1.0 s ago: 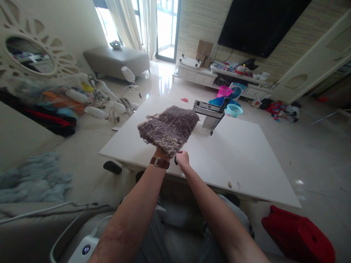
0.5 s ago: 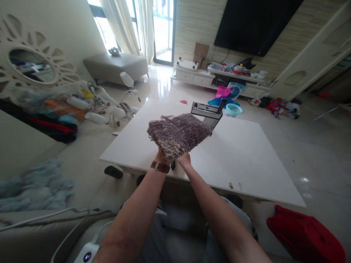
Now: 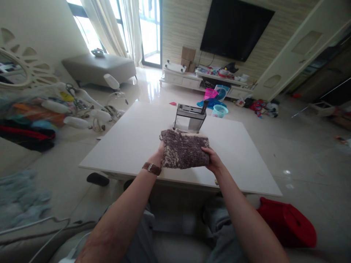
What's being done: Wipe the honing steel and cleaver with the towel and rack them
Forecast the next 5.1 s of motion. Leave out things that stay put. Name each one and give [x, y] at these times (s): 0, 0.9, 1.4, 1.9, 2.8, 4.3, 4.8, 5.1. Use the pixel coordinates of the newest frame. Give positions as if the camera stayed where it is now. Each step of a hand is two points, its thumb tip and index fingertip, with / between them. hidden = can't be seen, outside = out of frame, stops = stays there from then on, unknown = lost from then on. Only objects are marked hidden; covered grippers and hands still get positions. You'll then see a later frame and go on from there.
purple-brown knitted towel: [185, 149] [202, 161] [200, 161] [200, 161] [200, 161] [218, 147] [221, 144] [220, 145]
black-handled cleaver: [196, 123] [196, 123] [196, 121] [203, 102] [180, 137] [202, 135] [204, 134] [210, 132]
left hand: [172, 134]/[180, 140] [188, 146]/[186, 148] [184, 142]/[184, 144] [184, 142]/[185, 144] [197, 145]/[197, 148] [198, 150]/[193, 153] [201, 151]/[196, 153] [204, 153]/[199, 155]
right hand: [202, 147]/[200, 145] [215, 145]/[220, 143] [201, 106]/[207, 101] [210, 84]/[216, 81] [199, 147]/[205, 151] [223, 141]/[219, 139] [223, 146]/[225, 142] [217, 144]/[217, 145]

